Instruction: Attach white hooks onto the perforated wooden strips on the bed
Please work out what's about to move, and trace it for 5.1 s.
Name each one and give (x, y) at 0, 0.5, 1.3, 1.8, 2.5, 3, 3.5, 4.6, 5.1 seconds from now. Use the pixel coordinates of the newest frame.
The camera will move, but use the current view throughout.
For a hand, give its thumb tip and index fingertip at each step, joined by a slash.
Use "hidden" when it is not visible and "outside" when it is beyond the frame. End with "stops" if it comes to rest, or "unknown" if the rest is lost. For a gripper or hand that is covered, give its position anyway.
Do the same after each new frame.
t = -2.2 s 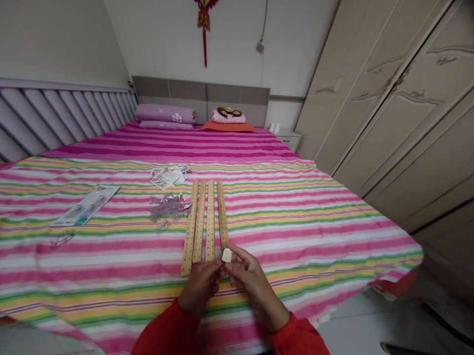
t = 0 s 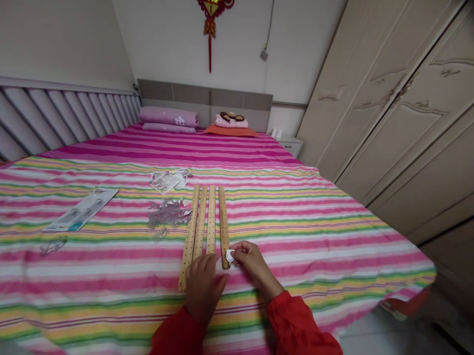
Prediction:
white adhesive hook: hidden hidden hidden hidden hidden hidden hidden (172, 225) (169, 236)
left hand: (222, 271)/(219, 256) (224, 267)/(221, 253) (225, 263)/(226, 252) (223, 262)/(226, 254) (215, 249)/(218, 240) (186, 202)/(189, 196) (183, 196)/(181, 187) (168, 228)/(169, 219) (168, 236)/(173, 222)
right hand: (229, 251)/(231, 250) (226, 250)/(228, 248) (226, 249)/(230, 248) (227, 251)/(230, 250) (232, 242)/(233, 250) (233, 240)/(234, 250) (233, 240)/(234, 251) (194, 242)/(194, 230) (178, 237)/(181, 231)

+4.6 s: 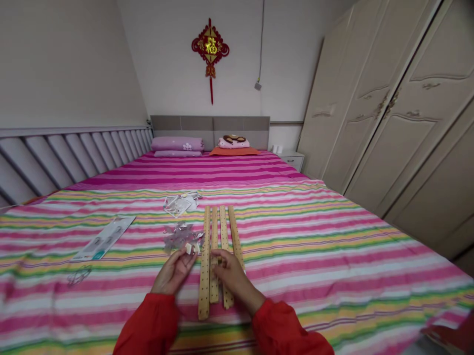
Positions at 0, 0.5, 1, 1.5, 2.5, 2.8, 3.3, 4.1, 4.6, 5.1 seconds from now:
white adhesive hook: (196, 248) (196, 258) (208, 253) (227, 255) (236, 264) (240, 253) (240, 254) stops
white adhesive hook: (189, 248) (187, 261) (188, 254) (192, 253) (198, 250) stops
left hand: (185, 252)/(186, 243) (186, 261)/(189, 245) (187, 252)/(186, 244) (201, 243)/(200, 239) (237, 261)/(232, 257) (241, 248)/(239, 249) (240, 251)/(237, 249) (235, 257)/(240, 256) (235, 259)/(241, 260) (235, 269)/(246, 257)
right hand: (211, 266)/(210, 253) (196, 260)/(197, 255) (203, 259)/(209, 257) (226, 259)/(228, 256) (242, 267)/(243, 265) (246, 254)/(245, 253) (240, 250)/(244, 253) (240, 253)/(246, 255) (240, 253)/(247, 256) (244, 254)/(246, 260)

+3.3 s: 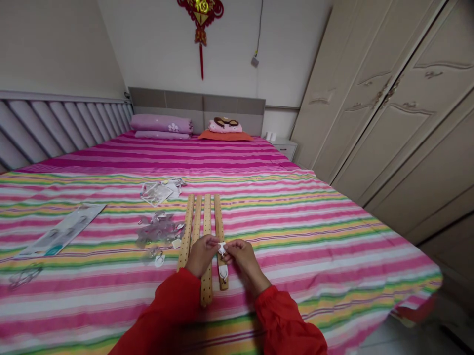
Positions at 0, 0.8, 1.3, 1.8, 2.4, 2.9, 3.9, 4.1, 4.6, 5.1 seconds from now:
white adhesive hook: (176, 243) (176, 243) (176, 243) (176, 243) (176, 243) (176, 243) (176, 243) (176, 244) (167, 227) (209, 239)
left hand: (222, 245)/(219, 242) (217, 250)/(223, 249) (217, 252)/(224, 253) (216, 263)/(229, 250) (207, 265)/(221, 246) (206, 268)/(222, 247) (174, 251)/(175, 244) (177, 248)/(177, 244) (168, 231)/(167, 227) (207, 240)/(210, 239)
right hand: (222, 244)/(226, 247) (223, 246)/(229, 249) (222, 246)/(230, 249) (227, 246)/(229, 253) (226, 245)/(228, 254) (226, 244)/(228, 258) (225, 247)/(228, 258) (225, 247)/(229, 258) (226, 248)/(229, 259) (224, 241)/(224, 243)

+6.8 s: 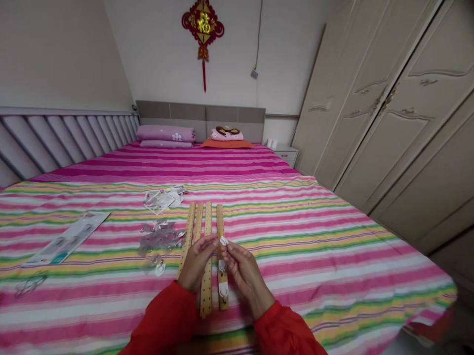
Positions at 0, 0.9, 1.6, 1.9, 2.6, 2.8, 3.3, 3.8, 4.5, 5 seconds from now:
white adhesive hook: (224, 242) (223, 245) (222, 245) (222, 246) (221, 250) (222, 248) (222, 257) stops
white adhesive hook: (160, 269) (160, 269) (160, 269) (160, 269) (160, 269) (160, 269) (160, 269) (159, 270) (177, 262) (215, 262)
left hand: (219, 241)/(217, 236) (223, 244)/(219, 243) (218, 245)/(221, 243) (218, 248)/(221, 245) (220, 248)/(222, 246) (216, 247)/(221, 243) (214, 266)/(224, 262) (164, 264)/(160, 264) (172, 260)/(173, 257) (213, 261)/(213, 258)
right hand: (226, 246)/(226, 243) (225, 240)/(227, 244) (225, 243)/(227, 244) (224, 243)/(225, 243) (222, 243)/(224, 244) (226, 241)/(225, 244) (226, 251)/(227, 264) (229, 257)/(231, 270) (231, 256)/(232, 265) (218, 262)/(221, 264)

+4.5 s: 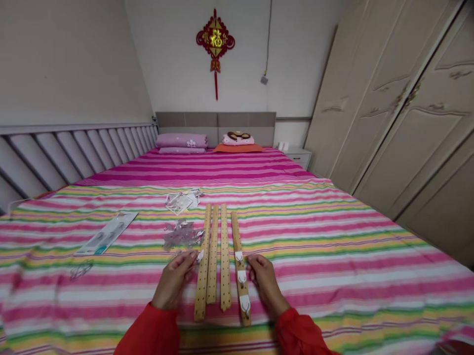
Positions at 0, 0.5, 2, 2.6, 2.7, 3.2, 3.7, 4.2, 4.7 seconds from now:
white adhesive hook: (200, 256) (234, 257) (238, 241) stops
left hand: (197, 253)/(196, 251) (232, 257)/(231, 255) (234, 241)/(235, 240) (234, 242)/(236, 238) (234, 243)/(236, 237) (235, 244)/(237, 239) (236, 245)/(238, 240) (198, 231)/(201, 234) (200, 225)/(201, 224)
right hand: (248, 254)/(248, 263) (237, 257)/(239, 260) (239, 238)/(244, 243) (238, 238)/(245, 242) (238, 238)/(244, 242) (237, 236)/(245, 243) (237, 237)/(244, 242) (240, 232)/(245, 244) (237, 234)/(244, 243)

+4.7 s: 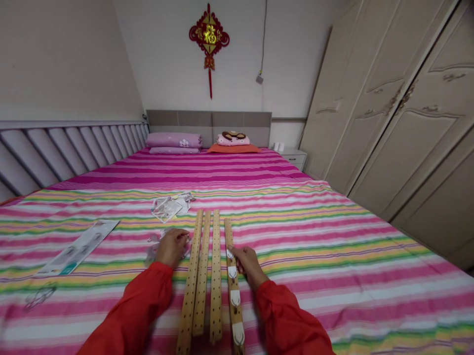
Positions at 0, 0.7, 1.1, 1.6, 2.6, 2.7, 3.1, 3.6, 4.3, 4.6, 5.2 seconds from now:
white adhesive hook: (188, 238) (206, 253) (221, 267) (229, 276) (232, 241) (231, 238) (229, 239) (229, 241) stops
right hand: (230, 246)/(238, 256) (237, 245)/(244, 257) (236, 258)/(223, 264) (232, 277)/(229, 270) (235, 239)/(236, 239) (233, 235)/(234, 236) (231, 235)/(233, 238) (230, 234)/(233, 238) (233, 237)/(234, 238) stops

